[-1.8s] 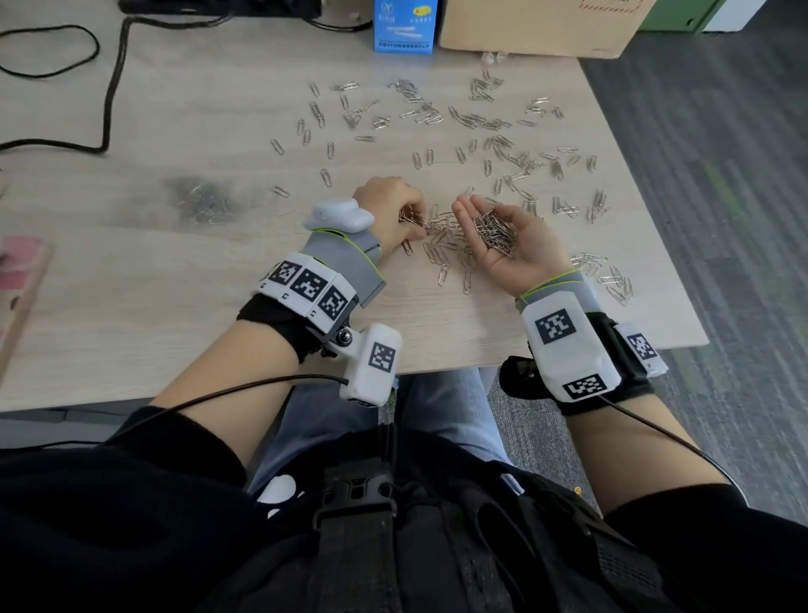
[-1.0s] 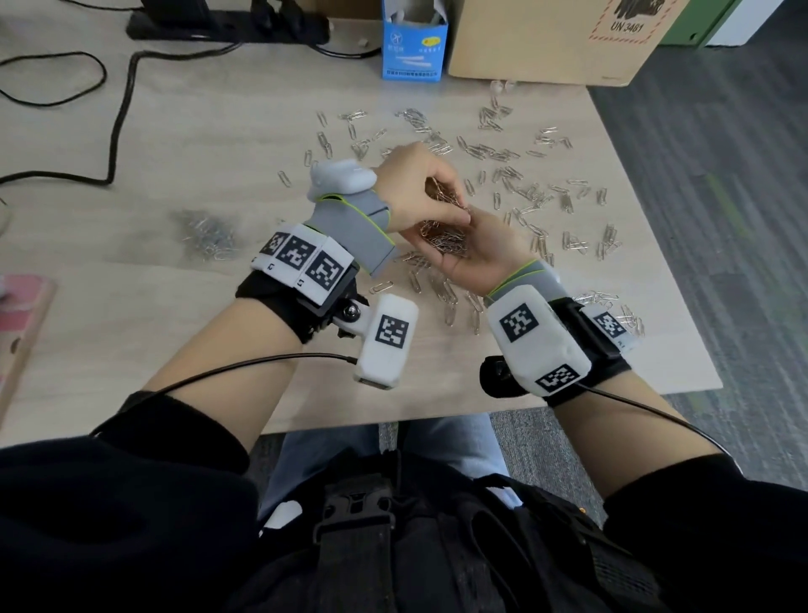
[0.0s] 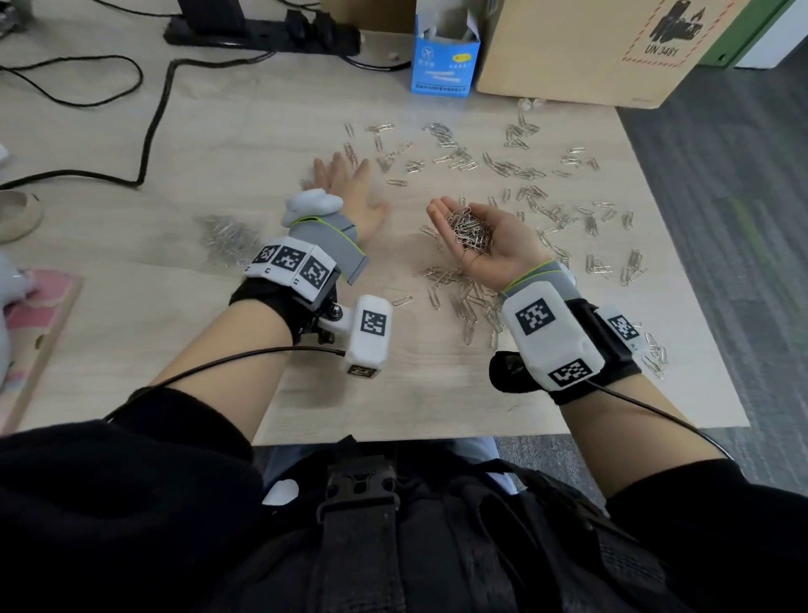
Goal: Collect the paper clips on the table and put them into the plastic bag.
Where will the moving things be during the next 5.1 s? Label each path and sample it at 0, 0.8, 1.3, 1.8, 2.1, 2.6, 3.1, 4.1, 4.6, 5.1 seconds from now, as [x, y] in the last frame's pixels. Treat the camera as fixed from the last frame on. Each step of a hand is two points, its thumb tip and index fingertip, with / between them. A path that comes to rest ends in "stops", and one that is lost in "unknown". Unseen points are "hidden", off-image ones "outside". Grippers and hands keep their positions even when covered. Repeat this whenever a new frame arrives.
clear plastic bag: [231, 239] [231, 239] [231, 239] [231, 239] [231, 239] [231, 239] [239, 240] [256, 242] [250, 240] [247, 224]
bunch of silver paper clips: [470, 229] [508, 247] [528, 262] [520, 259] [487, 248] [419, 241] [372, 247] [287, 226] hidden hidden
left hand: [382, 208]/[364, 170] [465, 275]/[437, 206] [489, 309]/[478, 259] [447, 251]/[453, 249] [452, 220]/[459, 213] [397, 192]/[400, 179] [284, 231]/[286, 220] [250, 204]/[257, 200] [249, 197]/[257, 195] [228, 172]/[234, 172]
right hand: [463, 208]/[440, 200] [505, 223]/[482, 216] [527, 235]/[507, 227] [520, 235]/[498, 227] [482, 227]/[463, 220] [409, 217]/[386, 215] [362, 228]/[335, 225] [288, 181]/[250, 226] [272, 157]/[249, 204] [296, 183]/[270, 187]

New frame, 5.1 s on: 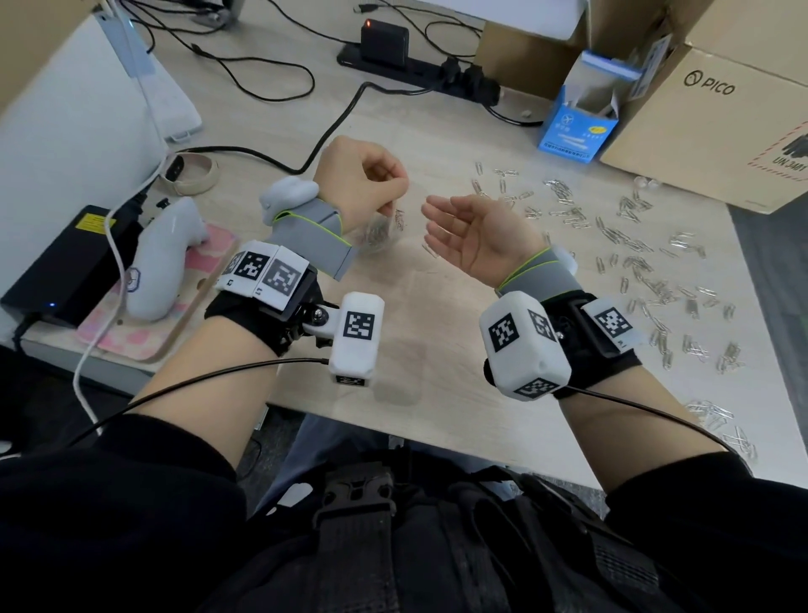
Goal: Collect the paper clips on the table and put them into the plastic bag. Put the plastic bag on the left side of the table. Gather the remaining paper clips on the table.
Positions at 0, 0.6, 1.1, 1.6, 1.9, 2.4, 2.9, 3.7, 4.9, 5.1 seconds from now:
clear plastic bag: [381, 229] [367, 196] [367, 245] [360, 245] stops
bunch of silver paper clips: hidden hidden hidden hidden [568, 330] [588, 339] [603, 322] [631, 317] [613, 321] [607, 321]
left hand: [400, 185]/[408, 186] [385, 129]/[391, 131] [403, 188]/[408, 189] [468, 233]/[473, 228] [534, 271]/[543, 260] [587, 405]/[585, 295] [617, 359]/[600, 283] [652, 283]/[654, 273] [600, 364]/[618, 288] [600, 361]/[599, 294]
right hand: [448, 206]/[428, 204] [390, 196]/[371, 191] [422, 253]/[412, 244] [539, 283]/[511, 280] [611, 306]/[607, 285] [653, 387]/[722, 381] [613, 340]/[659, 318] [668, 317]/[656, 302] [681, 344]/[664, 320] [667, 344]/[652, 321]

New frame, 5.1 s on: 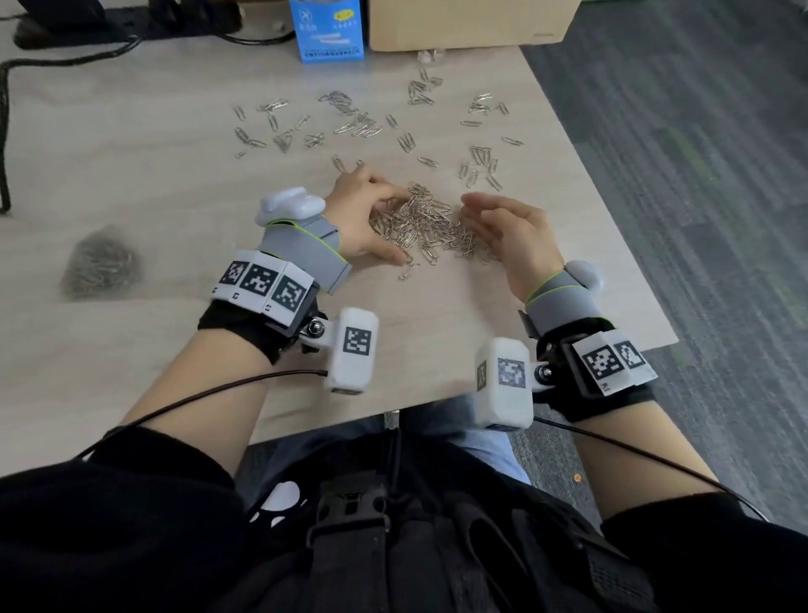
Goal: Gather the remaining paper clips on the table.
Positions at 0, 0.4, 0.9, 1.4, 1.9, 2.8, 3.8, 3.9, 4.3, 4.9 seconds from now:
bunch of silver paper clips: [427, 222] [435, 230] [439, 226] [438, 199] [495, 209] [524, 234] [479, 221] [482, 216] [481, 224] [493, 239]
left hand: [417, 270]/[409, 198] [447, 279]/[432, 181] [443, 227]/[437, 204] [448, 208]/[449, 190] [492, 184]/[505, 165] [466, 234]/[461, 220] [484, 199]/[491, 178] [461, 172]/[470, 161] [425, 269]/[408, 210] [428, 254]/[421, 234]
right hand: [485, 221]/[466, 203] [486, 206]/[469, 192] [485, 199]/[467, 190] [482, 188]/[458, 185] [491, 181]/[473, 174] [526, 208]/[503, 198] [477, 191]/[459, 185] [481, 193]/[457, 185] [479, 201]/[456, 191] [491, 218]/[470, 207]

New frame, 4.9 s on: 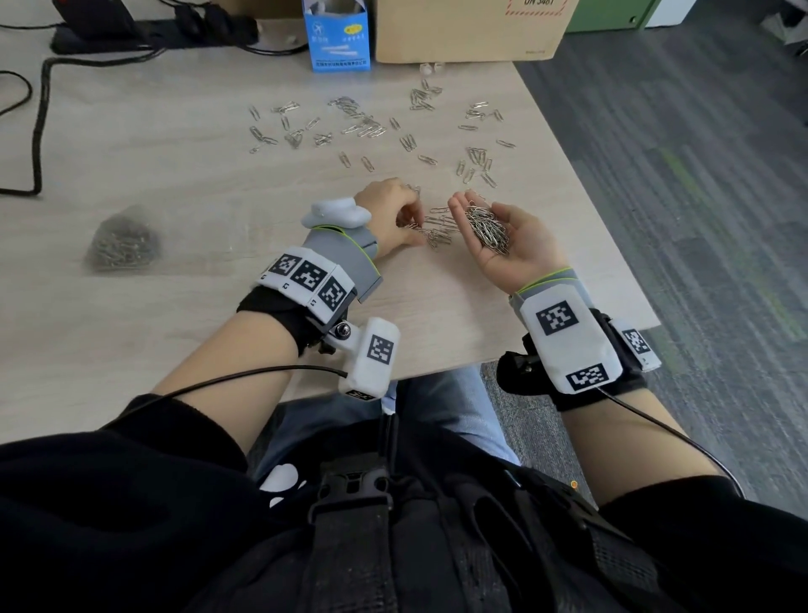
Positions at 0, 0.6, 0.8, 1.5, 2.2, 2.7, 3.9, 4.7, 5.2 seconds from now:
clear plastic bag: [129, 241] [129, 241] [129, 241] [129, 241] [129, 241] [129, 241] [129, 241] [230, 241] [218, 236]
bunch of silver paper clips: [486, 227] [482, 223] [479, 218] [462, 213] [502, 219] [504, 227] [384, 208] [299, 220] [257, 217]
left hand: [426, 242]/[420, 224] [414, 226]/[415, 219] [409, 213]/[411, 205] [468, 186]/[478, 170] [457, 258]/[455, 210] [447, 230]/[445, 222] [390, 183]/[392, 167] [234, 214]/[224, 209] [225, 202]/[225, 203]
right hand: [485, 207]/[465, 196] [481, 202]/[460, 189] [478, 197]/[457, 186] [458, 189]/[438, 179] [496, 197]/[479, 190] [501, 205]/[482, 195] [364, 172]/[347, 151] [287, 201]/[261, 201] [243, 200]/[216, 204]

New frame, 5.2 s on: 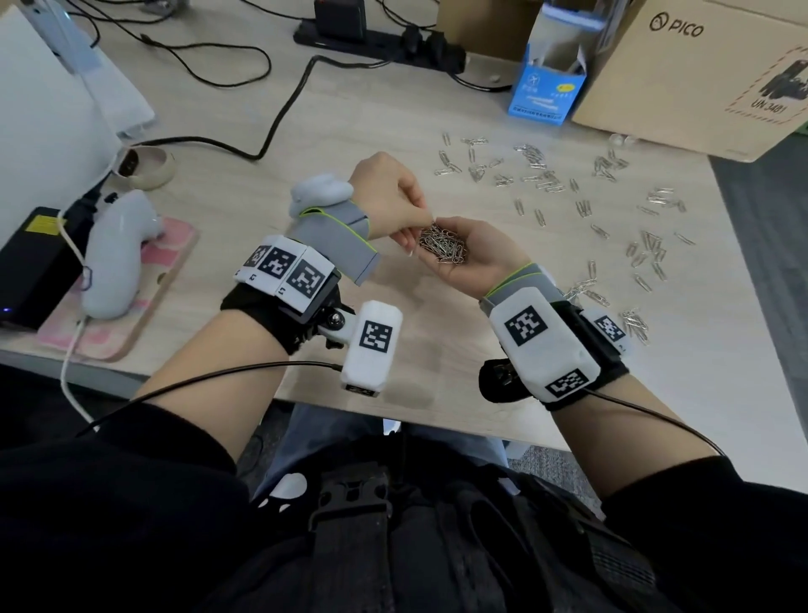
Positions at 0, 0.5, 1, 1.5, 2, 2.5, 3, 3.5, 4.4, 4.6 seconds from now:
clear plastic bag: [393, 244] [393, 226] [380, 228] [369, 244] [371, 240] [376, 246] [378, 241] [369, 238] [352, 233] [352, 233]
bunch of silver paper clips: [442, 243] [428, 218] hidden hidden hidden hidden hidden hidden hidden hidden
left hand: [420, 221]/[424, 224] [407, 201]/[412, 203] [400, 196]/[404, 199] [376, 222]/[382, 221] [362, 234]/[369, 230] [367, 235]/[372, 232] [385, 212]/[393, 212] [435, 216]/[438, 217] [574, 317]/[552, 232] [589, 308]/[565, 236]
right hand: [433, 223]/[416, 222] [431, 185]/[391, 210] [437, 173]/[406, 206] [394, 253]/[387, 259] [358, 290]/[357, 285] [385, 264]/[394, 268] [408, 219]/[406, 233] [478, 224]/[469, 227] [607, 297]/[654, 280] [592, 293]/[632, 274]

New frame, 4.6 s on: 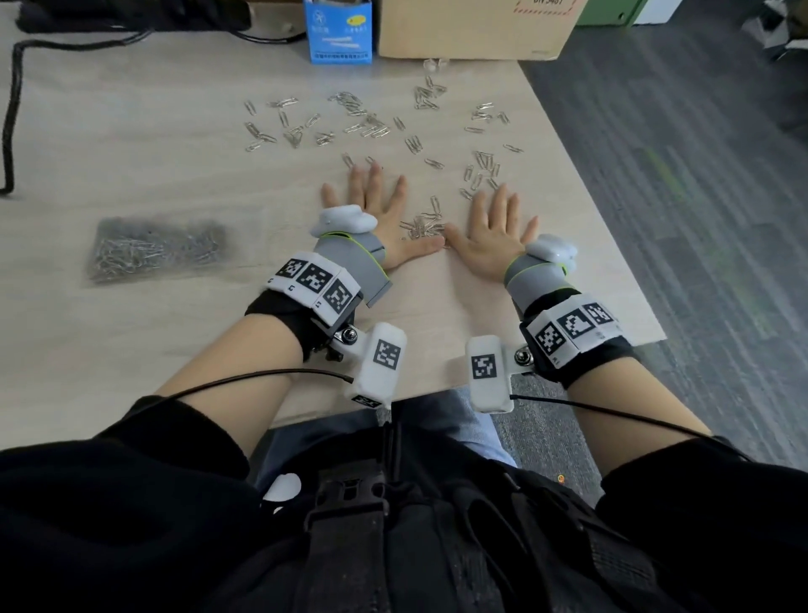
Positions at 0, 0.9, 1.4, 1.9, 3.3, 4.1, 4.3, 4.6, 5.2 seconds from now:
pile of silver paper clips: [424, 224] [421, 205] [421, 205] [421, 205] [423, 192] [434, 199] [431, 197] [426, 192] [416, 190]
left hand: [443, 245]/[403, 179] [367, 141]/[329, 110] [386, 120]/[369, 87] [336, 94]/[305, 63] [387, 144]/[382, 113] [428, 152]/[427, 123] [427, 149]/[437, 136] [413, 165]/[433, 157] [425, 221]/[387, 156]
right hand: [445, 229]/[479, 197] [416, 171]/[443, 132] [436, 121]/[465, 94] [403, 107]/[420, 78] [396, 164]/[384, 130] [445, 170]/[459, 133] [439, 170]/[445, 136] [430, 191]/[434, 155] [429, 226]/[444, 185]

